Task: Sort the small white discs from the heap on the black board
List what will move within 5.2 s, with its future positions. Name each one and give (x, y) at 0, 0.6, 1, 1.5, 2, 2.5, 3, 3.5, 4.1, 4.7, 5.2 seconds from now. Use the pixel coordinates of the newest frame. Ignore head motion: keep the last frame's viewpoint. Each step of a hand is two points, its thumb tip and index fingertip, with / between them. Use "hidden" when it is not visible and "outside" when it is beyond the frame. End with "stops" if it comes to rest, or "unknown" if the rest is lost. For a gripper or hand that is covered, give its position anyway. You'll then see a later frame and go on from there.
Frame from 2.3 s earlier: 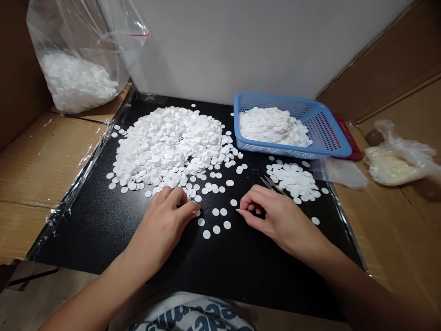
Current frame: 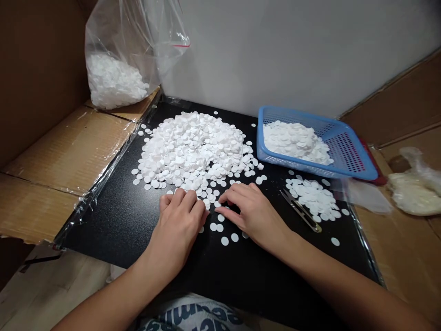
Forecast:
left hand: (204, 208)/(201, 216) (185, 210)/(193, 213) (209, 251)/(217, 232) (215, 252)/(225, 232) (214, 258)/(222, 238) (238, 260)/(244, 221) (226, 219)/(231, 209) (228, 211)/(221, 202) (228, 188)/(220, 194) (226, 194)/(217, 200) (229, 202)/(221, 206)
right hand: (219, 206)/(221, 207) (232, 203)/(237, 210) (223, 208)/(225, 212) (222, 204)/(223, 206) (237, 208)/(236, 213) (249, 216)/(244, 220) (240, 195)/(236, 201) (236, 192)/(232, 197) (242, 199)/(247, 205) (232, 193)/(232, 197) (239, 201)/(241, 208)

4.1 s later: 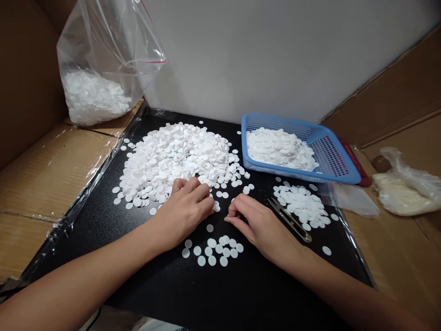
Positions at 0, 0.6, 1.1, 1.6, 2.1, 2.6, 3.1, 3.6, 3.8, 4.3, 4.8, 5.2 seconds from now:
small white disc: hidden hidden hidden hidden hidden hidden hidden hidden (214, 203) (214, 217) (216, 227) hidden
left hand: (213, 205)/(206, 211) (212, 212)/(203, 218) (215, 220)/(207, 224) (210, 205)/(215, 207) (168, 164)/(172, 159) (193, 226)/(190, 219) (192, 213)/(190, 212) (198, 214)/(194, 207) (200, 210)/(200, 205) (212, 213)/(212, 217) (217, 219)/(219, 226) (214, 219)/(208, 222)
right hand: (229, 214)/(234, 222) (218, 210)/(219, 213) (226, 218)/(228, 225) (242, 205)/(241, 211) (226, 224)/(219, 231) (211, 213)/(213, 222) (220, 202)/(214, 203) (216, 201)/(217, 203) (216, 200)/(217, 203) (212, 220)/(215, 216) (215, 230)/(218, 228) (282, 198)/(290, 206)

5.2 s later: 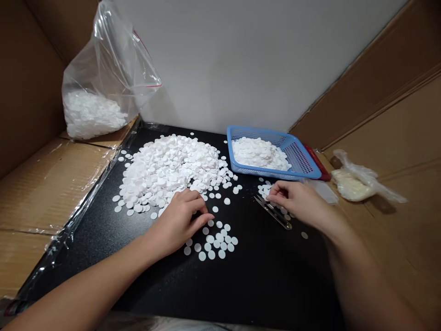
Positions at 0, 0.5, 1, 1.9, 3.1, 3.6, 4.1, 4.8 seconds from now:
small white disc: hidden (227, 200) (217, 216) (212, 215) (214, 215) hidden hidden hidden
left hand: (212, 216)/(207, 220) (217, 241)/(225, 225) (219, 222)/(218, 217) (212, 210)/(214, 214) (214, 211)/(215, 216) (204, 206)/(215, 207) (238, 310)/(240, 248) (195, 214)/(193, 210)
right hand: (267, 195)/(274, 201) (229, 202)/(226, 202) (214, 215)/(219, 219) (224, 209)/(221, 216) (232, 208)/(236, 213) (227, 213)/(218, 220) (219, 197)/(215, 199) (222, 207)/(223, 211)

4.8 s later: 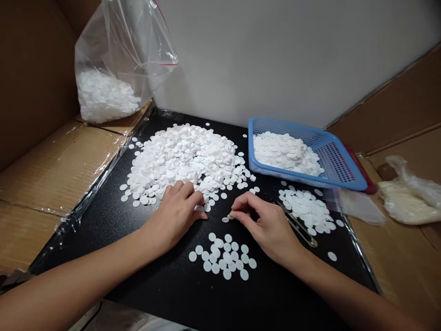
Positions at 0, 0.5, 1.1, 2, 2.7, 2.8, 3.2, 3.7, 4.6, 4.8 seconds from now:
left hand: (202, 211)/(200, 208) (202, 213)/(201, 211) (197, 199)/(203, 201) (204, 207)/(207, 210) (207, 206)/(205, 204) (206, 206)/(206, 205) (210, 208)/(209, 214) (188, 194)/(195, 193) (200, 209)/(197, 213) (200, 207)/(199, 214)
right hand: (233, 209)/(234, 214) (231, 209)/(229, 212) (228, 215)/(227, 217) (223, 196)/(223, 200) (218, 198)/(220, 200) (221, 198)/(222, 202) (230, 205)/(228, 209) (238, 200)/(224, 200) (218, 210)/(219, 215) (237, 203)/(238, 208)

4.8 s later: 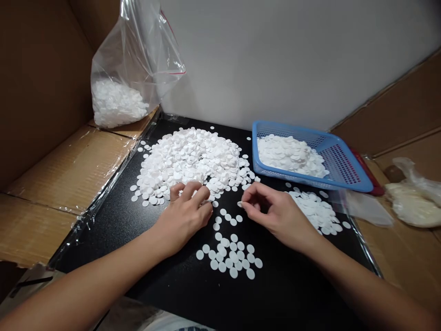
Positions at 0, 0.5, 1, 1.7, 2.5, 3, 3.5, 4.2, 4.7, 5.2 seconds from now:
metal thread snips: (297, 216) (296, 212) (294, 208) (291, 220) (291, 227) (292, 231) (276, 212) (284, 229) stops
small white disc: hidden (245, 218) (271, 214) (275, 220) (278, 228) (277, 231) hidden hidden hidden hidden
left hand: (207, 207)/(206, 213) (238, 219)/(242, 215) (288, 216)/(275, 210) (292, 222)/(281, 223) (296, 233)/(282, 233) (291, 235)/(283, 236) (255, 276)/(259, 286) (185, 220)/(191, 226) (195, 226)/(196, 230) (187, 227)/(186, 232)
right hand: (243, 203)/(245, 207) (264, 224)/(259, 223) (302, 219)/(305, 219) (292, 225)/(272, 201) (289, 229)/(272, 212) (290, 230)/(272, 219) (280, 216)/(272, 202) (225, 209)/(218, 209) (224, 228)/(223, 231) (202, 217)/(207, 216)

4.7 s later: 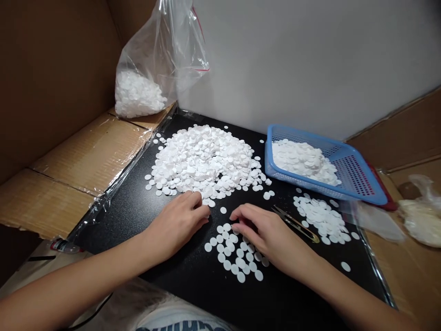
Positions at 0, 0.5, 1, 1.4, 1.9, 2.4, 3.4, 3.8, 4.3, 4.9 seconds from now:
left hand: (206, 217)/(205, 220) (198, 216)/(197, 221) (204, 223)/(201, 223) (198, 216)/(200, 214) (208, 211)/(204, 212) (219, 204)/(218, 208) (203, 239)/(215, 224) (190, 212)/(193, 210) (209, 207)/(202, 211) (186, 210)/(188, 212)
right hand: (234, 221)/(232, 224) (212, 209)/(217, 208) (227, 201)/(230, 206) (221, 210)/(221, 216) (238, 204)/(243, 212) (239, 204)/(239, 209) (220, 213)/(214, 210) (223, 215)/(220, 221) (215, 201)/(218, 212) (221, 206)/(218, 210)

